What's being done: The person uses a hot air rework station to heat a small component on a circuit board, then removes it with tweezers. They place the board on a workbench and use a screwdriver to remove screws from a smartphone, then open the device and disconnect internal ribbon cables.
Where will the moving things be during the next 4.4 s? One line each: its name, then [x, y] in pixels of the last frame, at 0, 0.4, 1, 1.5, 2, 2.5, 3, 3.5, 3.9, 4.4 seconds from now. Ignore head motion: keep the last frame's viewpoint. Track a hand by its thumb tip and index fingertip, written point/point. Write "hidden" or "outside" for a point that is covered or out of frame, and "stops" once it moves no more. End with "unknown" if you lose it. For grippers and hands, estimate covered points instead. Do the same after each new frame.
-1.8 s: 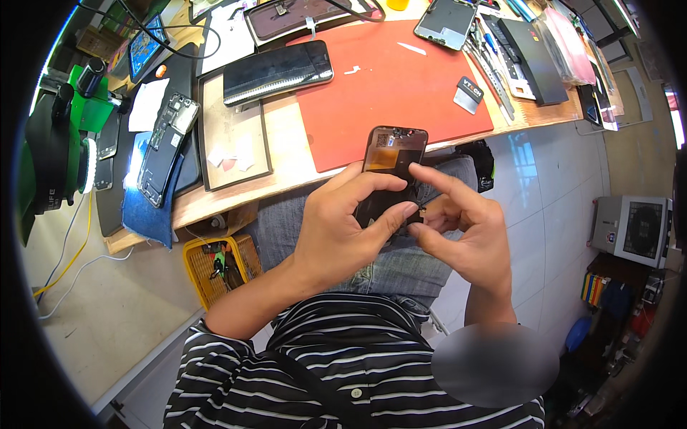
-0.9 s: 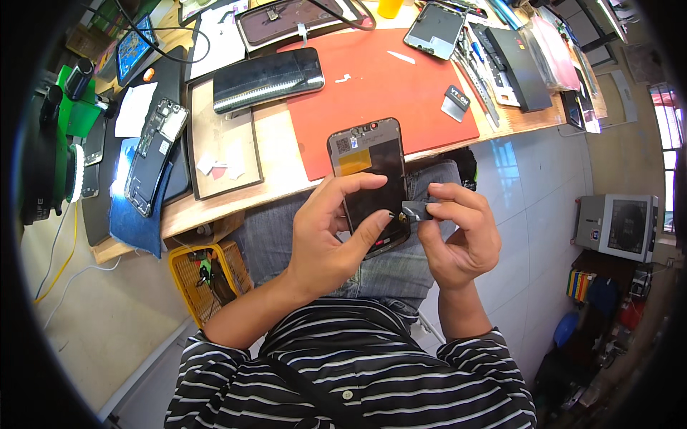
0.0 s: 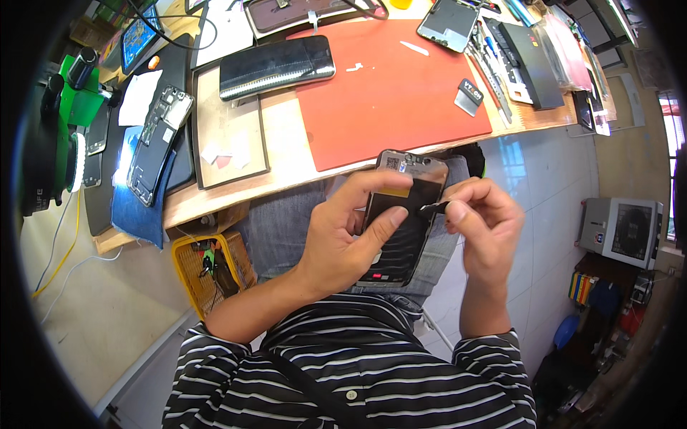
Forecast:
phone display assembly: [401, 220] [400, 227] [396, 218] [400, 222] [404, 222] [398, 233] [400, 241] stops
small black earpiece flex module: [435, 208] [438, 189] [417, 190] [414, 194] [414, 192] [417, 192] [418, 187] [421, 185] [418, 186] [415, 187]
left hand: [400, 216]/[400, 175] [399, 215]/[394, 171] [401, 209]/[398, 181] [399, 204]/[398, 185] [401, 205]/[399, 187] [401, 192]/[403, 180] [408, 193]/[420, 181] [403, 183]/[413, 171] [407, 189]/[416, 176] [403, 194]/[413, 179]
right hand: [447, 209]/[453, 201] [441, 194]/[446, 198] [425, 192]/[429, 197] [422, 198]/[430, 199] [415, 197]/[430, 197] [424, 196]/[442, 167] [423, 181]/[430, 177] [422, 186]/[432, 165] [414, 190]/[426, 168] [411, 190]/[423, 169]

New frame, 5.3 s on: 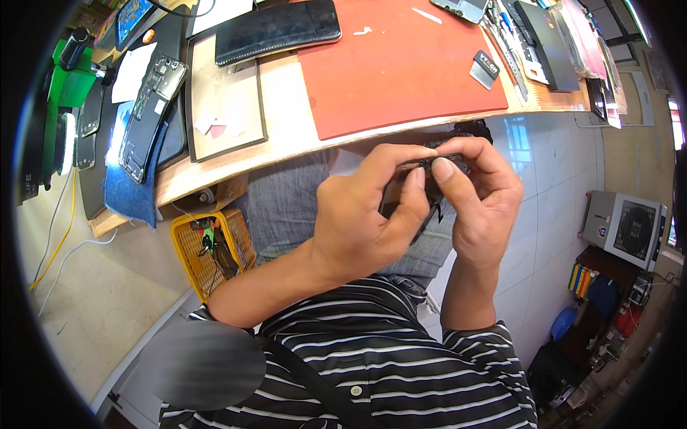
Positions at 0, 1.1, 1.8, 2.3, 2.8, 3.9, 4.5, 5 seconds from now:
phone display assembly: [426, 196] [418, 199] [411, 201] [415, 191] [420, 191] [421, 206] [417, 215] [420, 215]
small black earpiece flex module: [434, 165] [439, 147] [433, 155] [435, 160] [437, 160] [438, 160] [438, 168] [447, 173]
left hand: [415, 174]/[422, 151] [412, 147]/[423, 131] [412, 154]/[415, 144] [416, 163]/[415, 153] [418, 170]/[417, 159] [417, 156]/[419, 149] [416, 158]/[419, 153] [424, 170]/[426, 161]
right hand: [431, 164]/[435, 147] [452, 165]/[459, 153] [446, 167]/[457, 157] [448, 158]/[455, 157] [448, 158]/[454, 160] [440, 164]/[443, 152] [450, 182]/[459, 145] [443, 175]/[447, 170]

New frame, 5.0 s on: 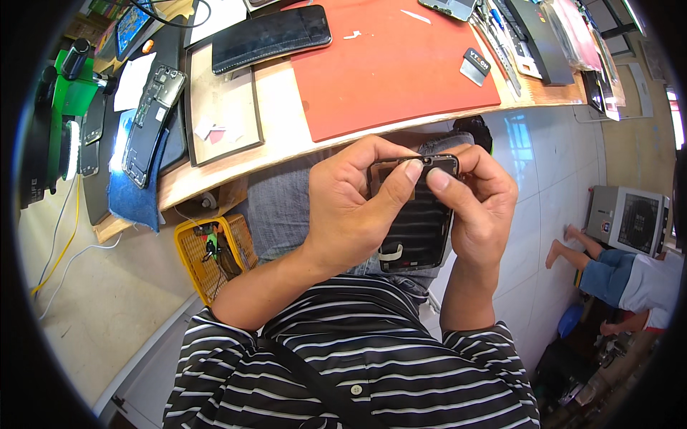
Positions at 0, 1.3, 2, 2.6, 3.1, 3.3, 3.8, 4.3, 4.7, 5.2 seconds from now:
phone display assembly: [414, 212] [357, 121] [347, 117] stops
small black earpiece flex module: [439, 169] [415, 110] stops
small silver metal bracket: [352, 35] [352, 35] [352, 35] [352, 35] [352, 35] [352, 35] [352, 35] [345, 30] [373, 44] [417, 69]
left hand: [416, 167]/[418, 159] [398, 82]/[411, 52] [397, 166]/[396, 116] [412, 159]/[405, 99] [414, 158]/[405, 99] [415, 160]/[402, 104] [414, 165]/[406, 106] [410, 171]/[410, 106] [392, 109]/[382, 76] [406, 82]/[398, 87]
right hand: [435, 172]/[439, 167] [457, 151]/[456, 121] [436, 125]/[416, 97] [456, 122]/[433, 98] [447, 120]/[426, 103] [446, 120]/[428, 104] [448, 114]/[431, 94] [367, 39]/[366, 31] [391, 33]/[398, 28] [443, 91]/[441, 79]

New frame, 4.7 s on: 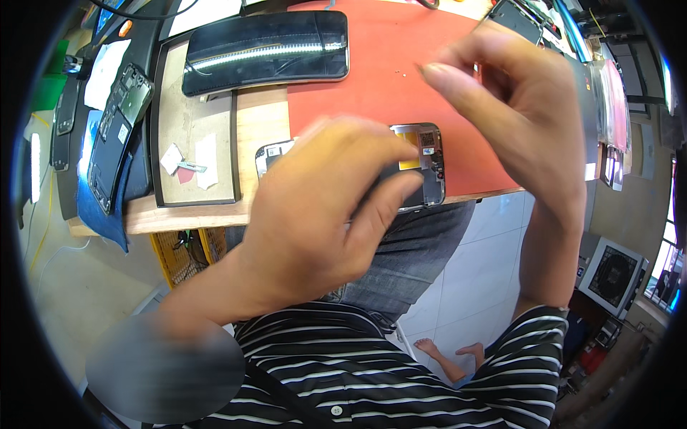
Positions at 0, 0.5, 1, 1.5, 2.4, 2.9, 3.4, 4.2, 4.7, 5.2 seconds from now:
small silver metal bracket: [408, 108] [453, 169] [420, 159] [437, 160] [431, 160] [430, 164] [433, 165] [432, 164] hidden hidden
left hand: [408, 189]/[407, 144] [436, 161]/[423, 161] [408, 145]/[393, 156] [431, 144]/[414, 155] [418, 124]/[411, 120] [362, 177]/[422, 152] [367, 182]/[424, 151] [365, 204]/[421, 162] [362, 205]/[423, 160] [372, 200]/[419, 161]
right hand: [433, 78]/[443, 72] [474, 178]/[478, 164] [466, 184]/[438, 156] [482, 183]/[478, 160] [459, 188]/[443, 167] [459, 188]/[444, 169] [460, 189]/[444, 168] [462, 202]/[443, 170] [476, 193]/[463, 161] [522, 170]/[525, 149]

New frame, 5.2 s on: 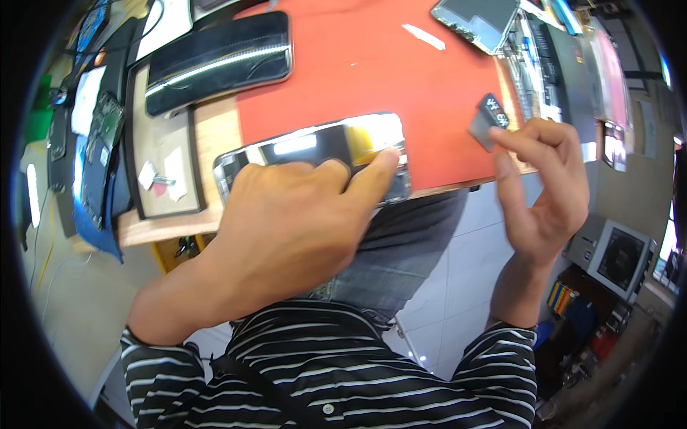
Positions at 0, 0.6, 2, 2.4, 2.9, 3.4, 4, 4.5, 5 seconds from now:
silver precision screwdriver with red cap: hidden hidden [457, 59] [494, 84] [486, 146] stops
left hand: [339, 199]/[385, 154] [352, 179]/[384, 154] [372, 198]/[386, 161] [373, 193]/[386, 160] [396, 183]/[374, 174] [385, 181]/[388, 160] [381, 180]/[388, 158] [380, 181]/[386, 157] [387, 180]/[383, 163]
right hand: [505, 155]/[504, 131] [547, 104]/[544, 106] [444, 57]/[493, 14] [483, 85]/[556, 37] [477, 151]/[552, 82] [471, 149]/[545, 74] [473, 148]/[549, 78] stops

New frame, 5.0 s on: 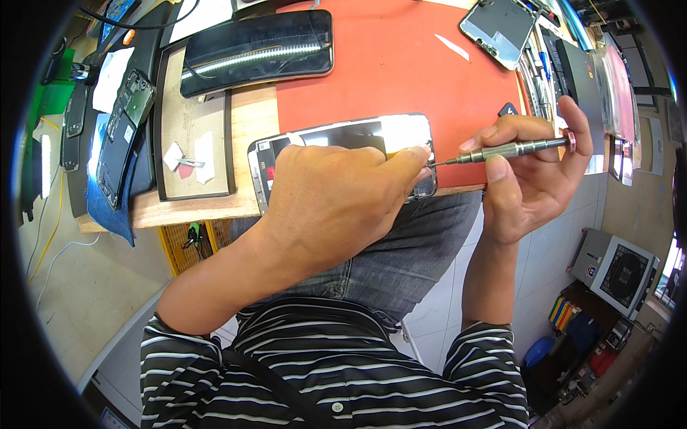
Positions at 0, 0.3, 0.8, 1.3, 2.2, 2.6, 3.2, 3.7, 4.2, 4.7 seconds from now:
silver precision screwdriver with red cap: [503, 151] [503, 152] [526, 145] [496, 130] [477, 135] [469, 138] [469, 134] [477, 124] [487, 122] [476, 134]
left hand: [413, 178]/[409, 161] [407, 179]/[413, 156] [413, 188]/[416, 156] [404, 195]/[420, 157] [396, 196]/[421, 154] [397, 192]/[411, 160] [395, 193]/[421, 151] [397, 198]/[418, 159] stops
right hand: [495, 152]/[563, 91] [496, 152]/[564, 90] [515, 141]/[595, 86] [471, 138]/[535, 43] [458, 147]/[472, 57] [459, 152]/[484, 45] [448, 155]/[468, 56] [453, 152]/[474, 47] [459, 136]/[480, 54] [454, 145]/[467, 59]

